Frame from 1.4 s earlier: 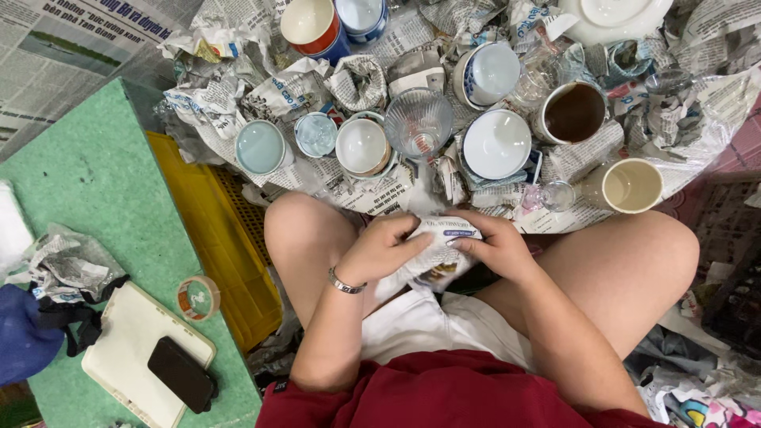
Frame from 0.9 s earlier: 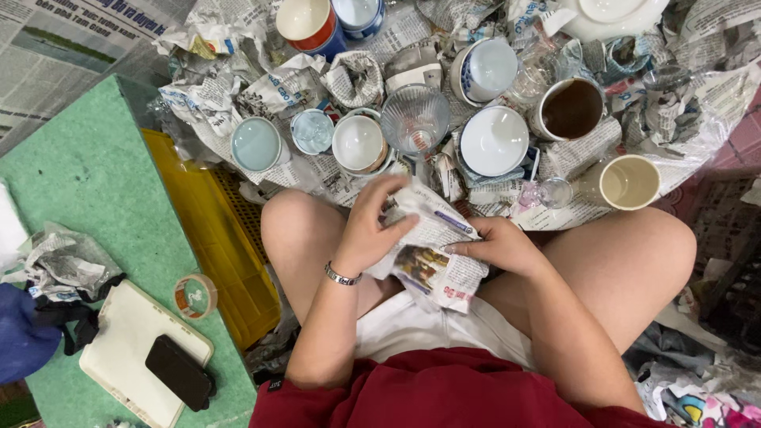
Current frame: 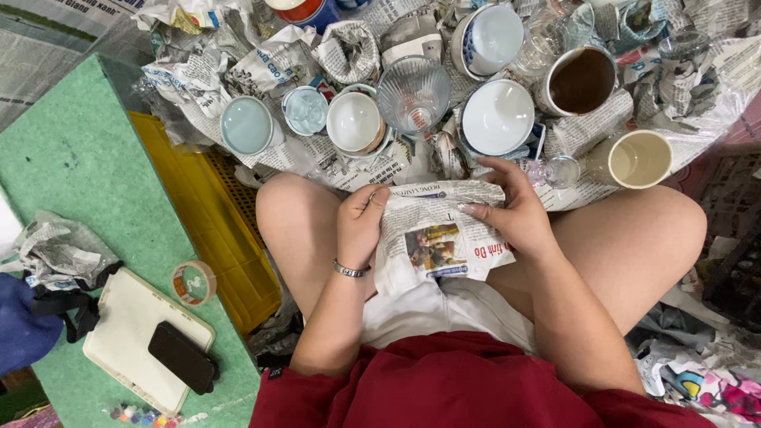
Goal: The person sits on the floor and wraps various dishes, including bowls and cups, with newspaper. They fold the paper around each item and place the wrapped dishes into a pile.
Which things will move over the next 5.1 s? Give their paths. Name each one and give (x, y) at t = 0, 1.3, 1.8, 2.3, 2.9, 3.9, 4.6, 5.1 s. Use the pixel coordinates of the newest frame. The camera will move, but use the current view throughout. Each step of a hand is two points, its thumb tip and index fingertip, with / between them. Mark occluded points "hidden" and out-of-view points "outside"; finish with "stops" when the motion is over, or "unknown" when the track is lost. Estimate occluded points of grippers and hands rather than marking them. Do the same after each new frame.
newspaper piece with colour photo: (440, 232) (448, 243) (449, 240) (451, 259) (447, 227) (432, 234) (457, 217) (453, 223)
left hand: (387, 192)/(390, 188) (433, 217)/(428, 203) (435, 216)/(431, 202) (445, 236)/(439, 220) (429, 230)/(402, 177) (430, 221)/(434, 210) (455, 236)/(444, 182) (442, 222)/(420, 181)
right hand: (470, 214)/(483, 165) (468, 222)/(471, 200) (467, 222)/(465, 205) (473, 233)/(471, 175) (496, 201)/(486, 182) (447, 266)/(452, 201) (465, 216)/(457, 200) (476, 205)/(467, 201)

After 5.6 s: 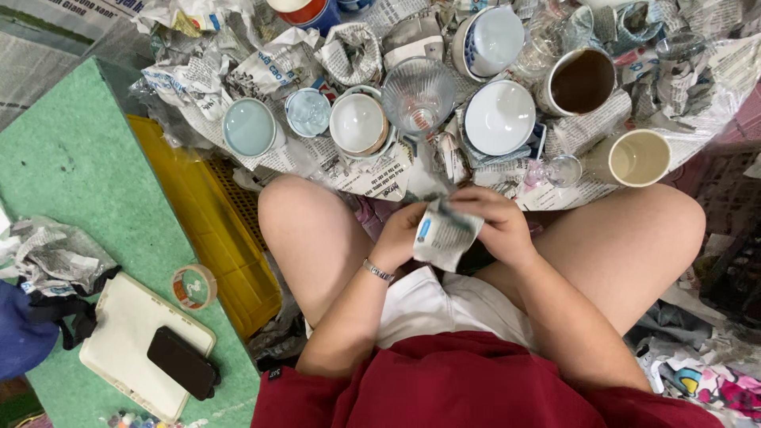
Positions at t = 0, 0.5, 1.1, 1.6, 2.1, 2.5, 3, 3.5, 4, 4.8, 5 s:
newspaper piece with colour photo: (446, 234) (432, 229) (439, 218) (445, 221) (436, 216) (434, 215) (448, 214) (418, 205) (479, 161) (486, 118) (483, 117)
white bowl with blue rim: (499, 118) (499, 118) (499, 118) (499, 118) (499, 118) (499, 118) (499, 118) (506, 117) (516, 124) (526, 128) (527, 131)
left hand: (439, 227)/(445, 216) (415, 202)/(432, 203) (427, 212)/(429, 202) (423, 208)/(435, 203) (430, 218)/(432, 194) (430, 218)/(412, 173) (433, 218)/(437, 198) (404, 205)/(405, 200) (444, 166)/(452, 155) (467, 133)/(470, 136) (474, 129)/(470, 133)
right hand: (464, 222)/(454, 209) (460, 231)/(428, 226) (464, 230)/(476, 164) (473, 226)/(449, 219) (458, 227)/(435, 221) (438, 238)/(433, 196) (448, 225)/(452, 202) (469, 171)/(478, 132) (475, 167)/(503, 129) (513, 161)/(525, 136) (509, 173)/(511, 144)

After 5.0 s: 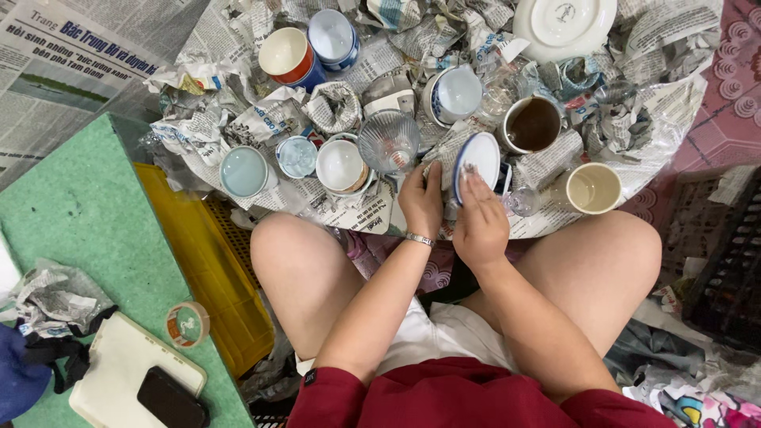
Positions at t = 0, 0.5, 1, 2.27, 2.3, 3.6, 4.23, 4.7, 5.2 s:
white bowl with blue rim: (477, 166) (469, 160) (455, 163) (464, 162) stops
newspaper piece with blue print: (621, 128) (621, 128) (621, 128) (652, 197) (614, 212) (450, 246) (523, 212) (495, 228) (482, 231)
small clear glass: hidden hidden hidden hidden hidden (436, 261) (342, 224) (289, 68) (375, 31)
left hand: (437, 165)/(436, 169) (434, 169)/(436, 170) (413, 232)/(416, 220) (413, 250)/(421, 243) (412, 252)/(421, 244) (430, 303)/(422, 225) (347, 238)/(340, 208) (323, 76)/(302, 60) (387, 48)/(379, 8)
right hand: (467, 203)/(464, 178) (460, 199)/(453, 168) (428, 198)/(439, 169) (652, 192)/(656, 176) (619, 205)/(620, 185) (473, 224)/(455, 210) (597, 199)/(568, 173) (581, 200)/(554, 176) (570, 198)/(544, 182)

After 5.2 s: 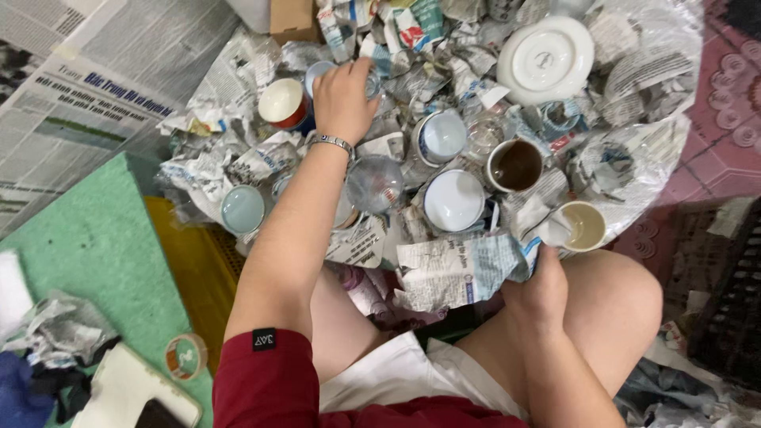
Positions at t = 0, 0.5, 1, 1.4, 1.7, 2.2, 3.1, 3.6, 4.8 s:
newspaper piece with blue print: (466, 269) (461, 262) (458, 263) (462, 260) (437, 288) (406, 302) (411, 289) (397, 259) (399, 276)
small clear glass: (369, 84) (374, 92) (379, 99) (366, 108) stops
left hand: (377, 100)/(369, 66) (373, 100)/(375, 72) (374, 101)/(378, 71) (358, 103)/(350, 83) (433, 301)/(418, 257) (401, 282)/(400, 258) (404, 283)/(399, 288) (385, 261)/(388, 281) (396, 279)/(395, 281)
right hand: (549, 238)/(525, 222) (544, 233)/(518, 219) (531, 241)/(517, 227) (482, 269)/(514, 237) (470, 290)/(468, 259) (415, 276)/(403, 256) (419, 288)/(417, 258) (405, 292)/(416, 260) (425, 286)/(420, 252)

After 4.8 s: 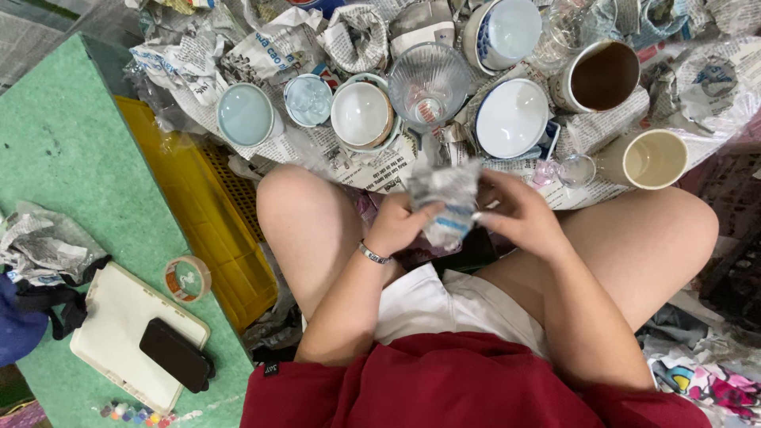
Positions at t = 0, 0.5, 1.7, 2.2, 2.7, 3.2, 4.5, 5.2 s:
newspaper piece with blue print: (445, 204) (459, 216) (444, 188) (457, 194) (446, 189) (409, 149) hidden hidden
small white and orange bowl stack: (361, 114) (361, 114) (361, 114) (361, 114) (380, 122) (358, 139) (357, 123) (370, 113)
left hand: (440, 208)/(436, 210) (428, 197)/(446, 197) (427, 189)/(422, 191) (371, 161)/(386, 166) (364, 137)/(364, 133) (356, 153)/(347, 133) (348, 141)/(346, 127) (360, 131)/(356, 123)
right hand: (478, 217)/(474, 178) (477, 218)/(455, 208) (463, 208)/(466, 180) (469, 195)/(466, 192) (462, 190)/(454, 194) (428, 154)/(407, 151) (414, 134)/(412, 128) (408, 152)/(408, 130)

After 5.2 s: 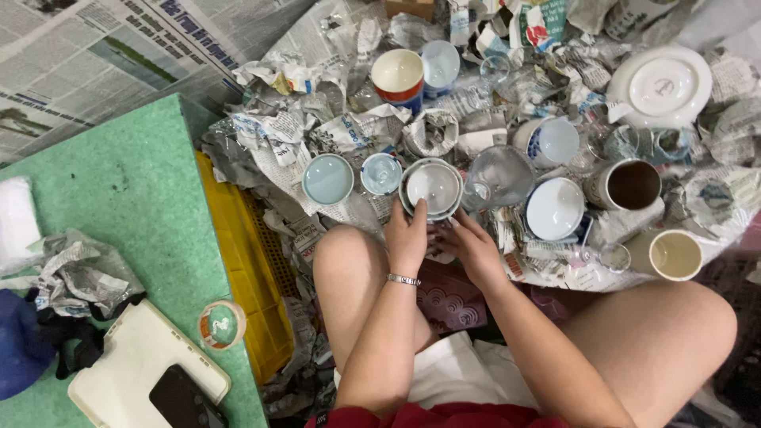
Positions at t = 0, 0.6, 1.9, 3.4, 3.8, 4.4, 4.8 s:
crumpled newspaper scrap: hidden (605, 82) (576, 61) (513, 295) (517, 300) (531, 301) (505, 302)
left hand: (422, 202)/(414, 195) (426, 253)/(418, 232) (507, 259)/(514, 243) (517, 301)/(508, 264) (516, 304)/(513, 269) (511, 286)/(515, 258) (508, 286)/(496, 253)
right hand: (457, 225)/(454, 206) (573, 285)/(548, 254) (564, 86)/(602, 51) (527, 290)/(520, 281) (536, 295)/(527, 289) (547, 292)/(569, 269) (521, 340)/(522, 278)

